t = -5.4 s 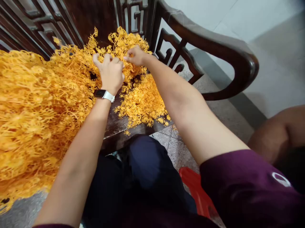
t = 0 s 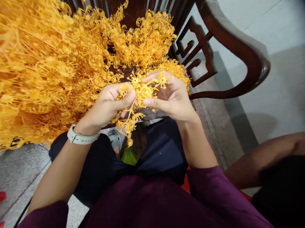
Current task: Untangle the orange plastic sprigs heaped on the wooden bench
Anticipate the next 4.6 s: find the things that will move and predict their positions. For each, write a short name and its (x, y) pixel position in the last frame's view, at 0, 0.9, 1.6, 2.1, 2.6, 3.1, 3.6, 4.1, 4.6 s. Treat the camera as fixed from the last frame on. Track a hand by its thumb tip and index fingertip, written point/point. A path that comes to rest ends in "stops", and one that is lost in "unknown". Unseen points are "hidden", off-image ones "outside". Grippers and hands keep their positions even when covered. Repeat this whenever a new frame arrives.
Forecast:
orange plastic sprig: (137, 101) (135, 105) (132, 103) (141, 114) (139, 114) (139, 110) (138, 112) (135, 118) (133, 119)
left hand: (143, 94)/(130, 105) (135, 88)/(129, 100) (135, 90)/(127, 100) (140, 97)/(139, 93) unknown
right hand: (143, 105)/(144, 83) (141, 104)/(145, 100) (141, 99)/(140, 86) (138, 108)/(142, 104) (146, 92)/(146, 101) (153, 96)/(154, 101) (152, 88)/(151, 93) (163, 79)/(162, 88) (182, 66)/(183, 65)

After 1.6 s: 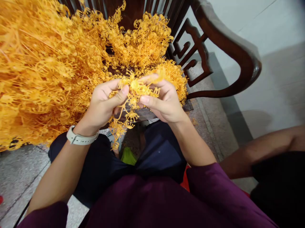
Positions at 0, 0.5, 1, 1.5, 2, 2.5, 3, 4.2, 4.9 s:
orange plastic sprig: (131, 101) (140, 112) (138, 112) (138, 108) (137, 111) (134, 117) (132, 117) (140, 97) (124, 113)
left hand: (134, 89)/(126, 99) (139, 95)/(137, 92) unknown
right hand: (140, 97)/(138, 86) (137, 106)/(141, 103) (144, 90)/(145, 99) (151, 94)/(152, 99) (150, 87)/(150, 92) (161, 78)/(160, 87) (179, 66)/(180, 65) (147, 81)/(150, 97) (189, 56)/(190, 57)

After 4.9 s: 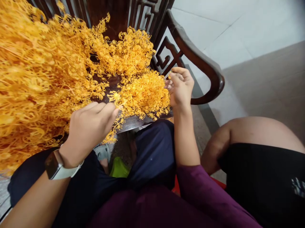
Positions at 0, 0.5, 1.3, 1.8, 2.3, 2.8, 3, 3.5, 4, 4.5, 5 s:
orange plastic sprig: (112, 127) (114, 128) (126, 131) (113, 154) (119, 121) (121, 123) (119, 124) (117, 122) (116, 129) (116, 114) (118, 114)
left hand: (116, 111)/(109, 118) (117, 113)/(115, 115) (130, 123)/(119, 135) (125, 126)/(115, 141) (117, 101)/(120, 106) (124, 100)/(118, 108) (128, 104)/(119, 114) (124, 106)/(121, 113) (114, 97)/(105, 112) (114, 93)/(116, 98) (112, 89)/(113, 100)
right hand: (171, 70)/(172, 71) (169, 70)/(165, 74) (137, 105)/(136, 112) (175, 61)/(173, 77) (177, 68)/(172, 75) (125, 108)/(127, 111) (128, 99)/(130, 107) (123, 105)/(125, 103) (151, 83)/(150, 86) (151, 81)/(147, 83) (123, 97)/(124, 99)

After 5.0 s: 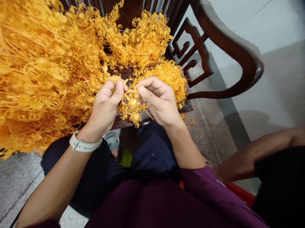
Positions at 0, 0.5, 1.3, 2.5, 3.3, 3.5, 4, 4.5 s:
orange plastic sprig: (131, 104) (136, 109) (138, 106) (139, 105) (139, 112) (134, 113) (130, 100) (144, 104)
left hand: (126, 78)/(126, 91) (148, 88)/(140, 101) (144, 75)/(134, 94) (142, 85)/(139, 93) (152, 92)/(141, 103) (148, 94)/(133, 100) (127, 77)/(128, 81) (142, 91)/(137, 89)
right hand: (137, 87)/(138, 89) (144, 82)/(145, 87) (183, 67)/(182, 73) (148, 85)/(151, 90) (146, 100)/(148, 99) (168, 99)/(165, 96) (161, 77)/(163, 78) (142, 92)/(148, 95)

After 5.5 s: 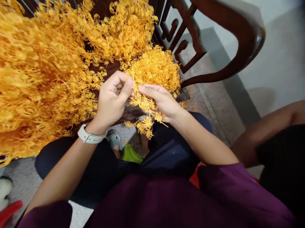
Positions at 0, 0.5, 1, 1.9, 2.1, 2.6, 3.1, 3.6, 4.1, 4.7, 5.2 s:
orange plastic sprig: (144, 109) (143, 107) (138, 98) (138, 110) (136, 112) (137, 112) (138, 113) (136, 105) (136, 111) (141, 118) (136, 108)
left hand: (137, 80)/(132, 88) (136, 84)/(137, 90) (127, 79)/(128, 87) (132, 88)/(128, 97) (133, 94)/(126, 95) (115, 75)/(114, 83) (126, 85)/(127, 81) (138, 91)/(136, 94) (132, 86)/(134, 87) (128, 89)/(127, 90) (131, 83)/(136, 91)
right hand: (136, 85)/(139, 97) (139, 88)/(138, 97) (149, 76)/(149, 87) (132, 95)/(137, 104) (132, 95)/(137, 103) (141, 91)/(144, 100) (135, 89)/(141, 98) (138, 84)/(144, 92) (130, 100)/(133, 99) (139, 108)/(141, 106) (134, 92)/(140, 92)

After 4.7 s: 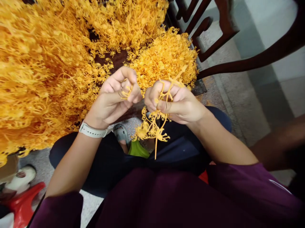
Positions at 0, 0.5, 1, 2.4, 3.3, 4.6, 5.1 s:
orange plastic sprig: (155, 117) (147, 105) (148, 105) (149, 105) (153, 105) (160, 100) (165, 100)
left hand: (141, 83)/(137, 84) (142, 75)/(147, 84) (145, 86)/(137, 86) (142, 75)/(142, 86) (155, 98)/(146, 103) (150, 94)/(148, 103) (152, 95)/(150, 102)
right hand: (154, 106)/(154, 103) (146, 86)/(152, 86) (145, 82)/(147, 91) (148, 92)/(156, 97) (142, 106)/(153, 108) (144, 106)/(154, 108) (149, 106)/(160, 111)

